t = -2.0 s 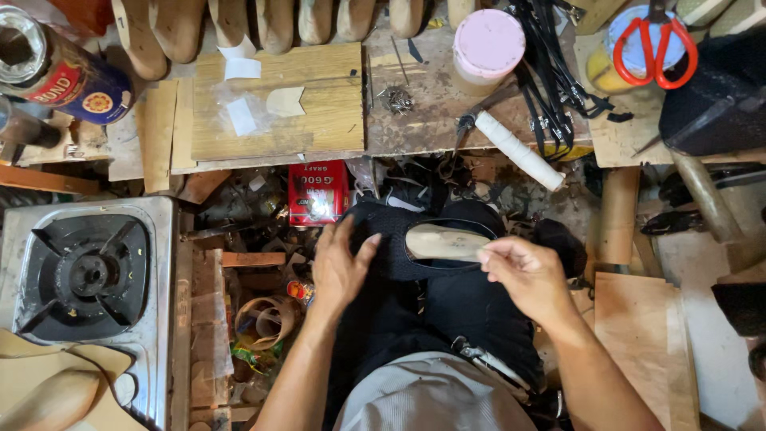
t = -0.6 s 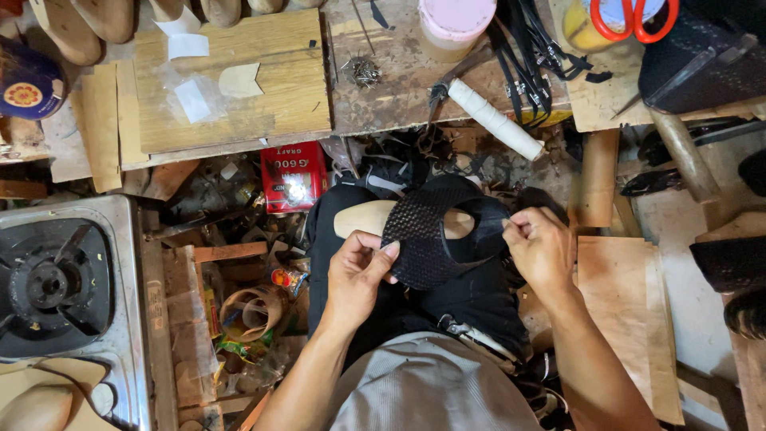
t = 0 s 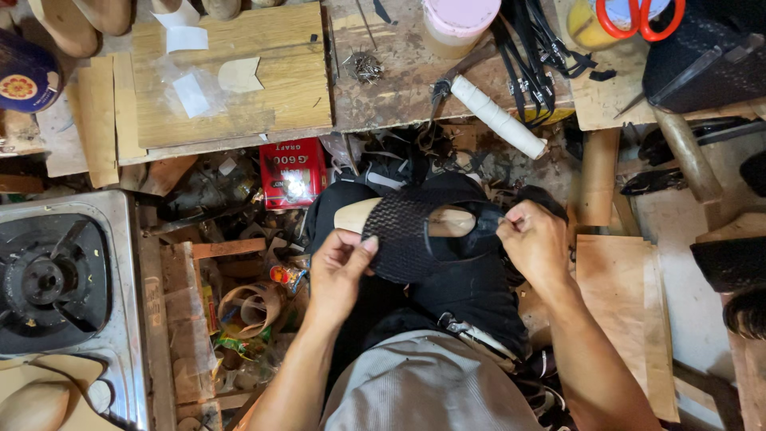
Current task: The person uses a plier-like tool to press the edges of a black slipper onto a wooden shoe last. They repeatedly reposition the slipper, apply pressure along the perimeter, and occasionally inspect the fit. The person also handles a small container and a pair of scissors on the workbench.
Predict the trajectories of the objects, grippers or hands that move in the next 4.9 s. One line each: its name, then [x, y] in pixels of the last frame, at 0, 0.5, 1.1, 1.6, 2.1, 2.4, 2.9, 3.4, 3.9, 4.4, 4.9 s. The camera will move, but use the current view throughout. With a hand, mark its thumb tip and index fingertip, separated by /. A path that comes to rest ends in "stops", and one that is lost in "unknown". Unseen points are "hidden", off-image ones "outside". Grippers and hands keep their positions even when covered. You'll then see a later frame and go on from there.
black woven slipper upper: [425, 237] [395, 224] [393, 222] [397, 222] [401, 229] [398, 232] [397, 240] [404, 243] [407, 241] [411, 239] [424, 229]
wooden shoe last: [409, 220] [409, 223] [406, 218] [406, 220] [414, 231] [417, 236] [421, 249] [427, 254] [426, 254] [433, 248] [456, 225]
left hand: [373, 241]/[368, 246] [330, 215]/[325, 220] [344, 213]/[334, 216] [338, 205]/[327, 213] [337, 221]/[328, 227] [332, 226]/[321, 230] [317, 247]/[310, 250] [325, 251]/[317, 255] [321, 253]/[314, 255] [325, 249]/[315, 252] [358, 232]/[346, 238]
right hand: [502, 220]/[510, 218] [484, 231]/[477, 211] [466, 227]/[470, 207] [468, 226]/[473, 207] [465, 230]/[463, 204] [470, 239]/[469, 217] [483, 253]/[479, 231] [490, 251]/[495, 226] [501, 242]/[495, 237] [512, 233]/[505, 228] [510, 213]/[500, 201]

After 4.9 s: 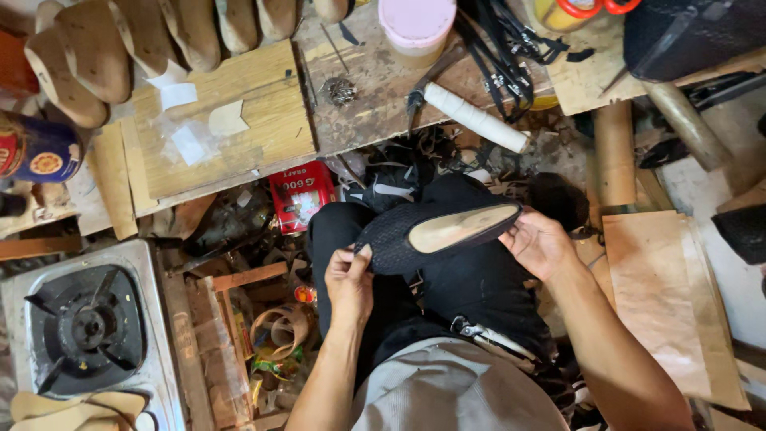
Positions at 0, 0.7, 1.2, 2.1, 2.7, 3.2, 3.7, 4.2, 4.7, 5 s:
black woven slipper upper: [429, 235] [438, 232] [473, 220] [409, 270] [417, 277] [419, 284] [434, 292] [433, 291] [435, 292] [427, 293]
wooden shoe last: [443, 231] [454, 223] [473, 226] [408, 273] [416, 278] [419, 285] [433, 296] [433, 295] [435, 295] [426, 296]
pincer pliers with white handles: [490, 336] hidden hidden [471, 340] [506, 305] [455, 312] [448, 310] [443, 301] [445, 305] [437, 324]
left hand: [365, 246]/[354, 253] [389, 253]/[381, 259] [418, 245]/[397, 220] [394, 235]/[395, 219] [406, 244]/[408, 221] [415, 250]/[416, 225] [434, 268]/[437, 237] [434, 273]/[429, 232] [436, 252]/[438, 243] [418, 251]/[415, 235]
right hand: [513, 207]/[502, 196] [412, 275]/[413, 248] [469, 230]/[480, 206] [479, 333]/[478, 300] [530, 272]/[512, 239] [461, 303]/[444, 277] [476, 281]/[464, 282] [461, 279]/[470, 284] [466, 283]/[483, 296] [458, 289]/[463, 293]

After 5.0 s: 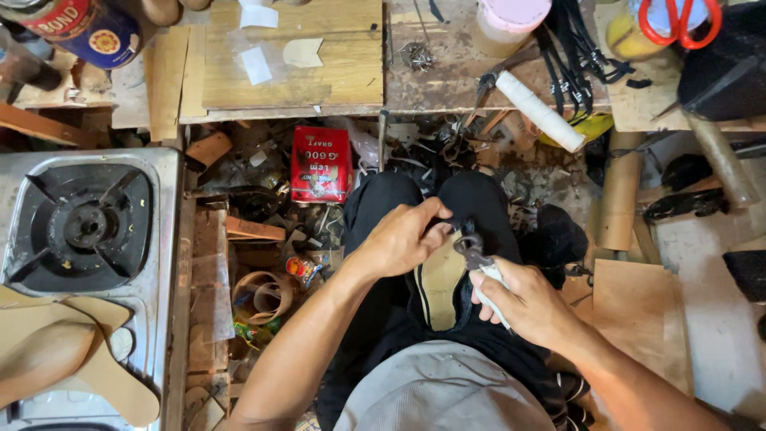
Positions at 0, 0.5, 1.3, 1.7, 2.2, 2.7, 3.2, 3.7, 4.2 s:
black woven slipper upper: [443, 275] [442, 278] [431, 269] [416, 223] [416, 245] [415, 247] [413, 248] [408, 299] [411, 325]
wooden shoe last: [442, 278] [442, 279] [432, 270] [416, 223] [432, 230] [407, 241] [409, 247] [413, 307] [411, 346]
pincer pliers with white handles: [488, 275] [495, 263] [490, 309] [500, 350] stops
left hand: [445, 232]/[443, 218] [434, 257]/[440, 216] [419, 241]/[421, 201] [369, 195]/[357, 156] [339, 218]/[326, 190] [363, 235]/[383, 221] [364, 241]/[376, 227] [368, 285]/[380, 270] [371, 310]/[389, 290]
right hand: [476, 275]/[477, 284] [491, 277]/[494, 275] [486, 322]/[491, 320] [513, 277]/[486, 273] [490, 280]/[479, 248] [444, 286]/[458, 249] [452, 295]/[465, 261] [449, 375]/[476, 353] [477, 391]/[470, 365]

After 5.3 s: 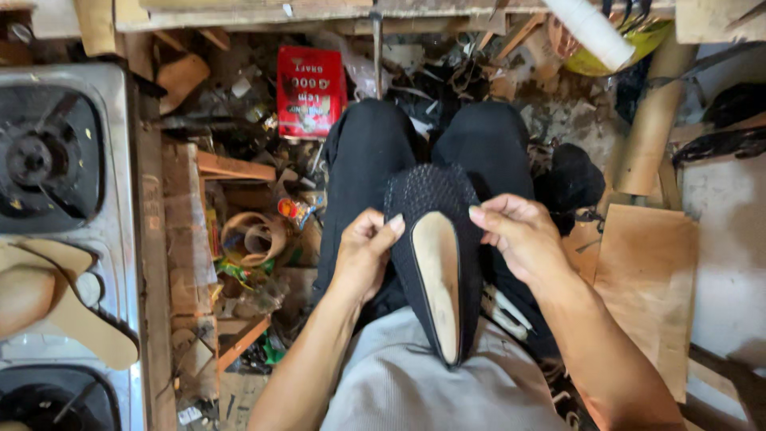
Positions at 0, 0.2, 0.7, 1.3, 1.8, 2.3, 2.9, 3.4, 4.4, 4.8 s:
black woven slipper upper: [436, 257] [443, 254] [446, 258] [426, 279] [422, 289] [420, 293] [341, 153] [403, 121] [417, 183] [427, 182]
wooden shoe last: [436, 271] [446, 263] [448, 268] [423, 291] [419, 305] [419, 309] [347, 161] [410, 131] [419, 184] [427, 183]
pincer pliers with white handles: [505, 311] [505, 311] [505, 311] [505, 311] [505, 311] [505, 311] [505, 311] [519, 285] [535, 187] [523, 177]
left hand: [399, 223]/[387, 234] [408, 214]/[399, 226] [407, 216]/[402, 222] [380, 235]/[377, 240] [379, 241]/[381, 243] [362, 227]/[459, 246] [290, 133]/[348, 112] [405, 126]/[385, 101] [458, 209]/[457, 183] [465, 209]/[463, 181]
right hand: [480, 213]/[480, 211] [485, 209]/[486, 208] [483, 211]/[489, 210] [466, 232]/[470, 233] [464, 245]/[470, 240] [467, 240]/[473, 238] [476, 279]/[486, 266] [488, 297]/[492, 263] [510, 192]/[508, 195] [501, 195]/[507, 190]

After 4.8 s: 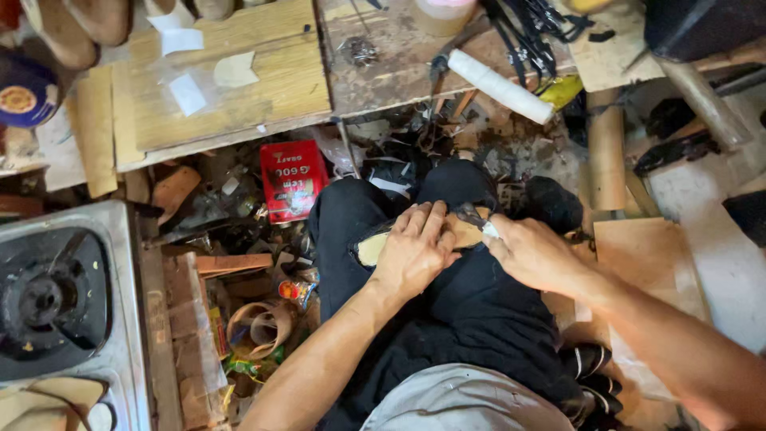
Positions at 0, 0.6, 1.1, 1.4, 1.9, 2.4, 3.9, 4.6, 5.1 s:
black woven slipper upper: [413, 239] [409, 244] [418, 238] [417, 240] [451, 191] [408, 217] [422, 217] [421, 217] [424, 211]
wooden shoe last: [413, 241] [409, 245] [418, 240] [417, 242] [451, 191] [408, 217] [421, 215] stops
pincer pliers with white handles: [488, 229] [491, 230] [541, 228] [520, 249] [531, 266] [416, 299] [410, 275] [422, 299] [407, 275]
left hand: [454, 258]/[446, 233] [450, 262]/[442, 234] [452, 262]/[443, 232] [461, 269]/[447, 239] [457, 199]/[439, 176] [373, 263]/[360, 241] [380, 266]/[376, 243] [385, 247]/[384, 225] [375, 252]/[378, 219]
right hand: [483, 238]/[488, 233] [477, 240]/[475, 241] [506, 221]/[492, 227] [491, 250]/[490, 263] [497, 257]/[483, 261] [413, 291]/[406, 286] [426, 278]/[427, 273] [435, 275]/[429, 256] [416, 263]/[420, 263]

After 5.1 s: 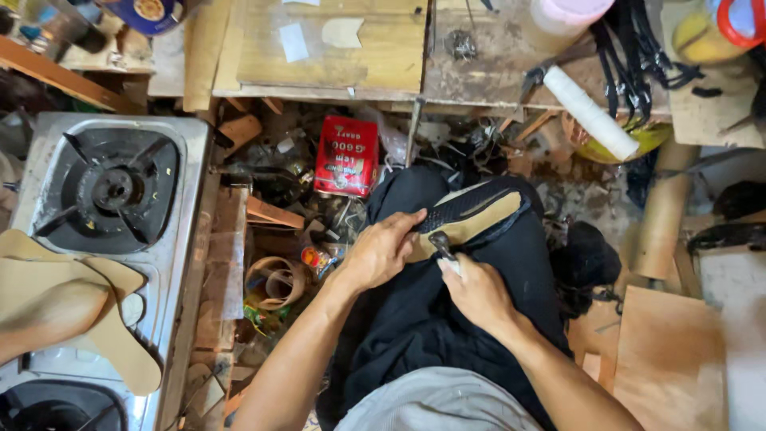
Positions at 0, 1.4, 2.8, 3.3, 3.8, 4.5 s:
black woven slipper upper: [469, 215] [410, 230] [474, 274] [458, 272] [465, 271] [475, 272]
wooden shoe last: [469, 220] [409, 230] [477, 275] [458, 273] [463, 272] [473, 273]
pincer pliers with white handles: [450, 261] [581, 295] [518, 302] [506, 284] [542, 41] [520, 246]
left hand: [410, 240]/[422, 211] [369, 204]/[397, 202] [487, 274]/[476, 214] [471, 264]/[468, 224] [475, 257]/[473, 219] [487, 254]/[478, 215]
right hand: [446, 263]/[449, 265] [547, 281]/[546, 276] [524, 318]/[507, 307] [497, 290]/[488, 262] [521, 56]/[529, 21] [524, 256]/[504, 229]

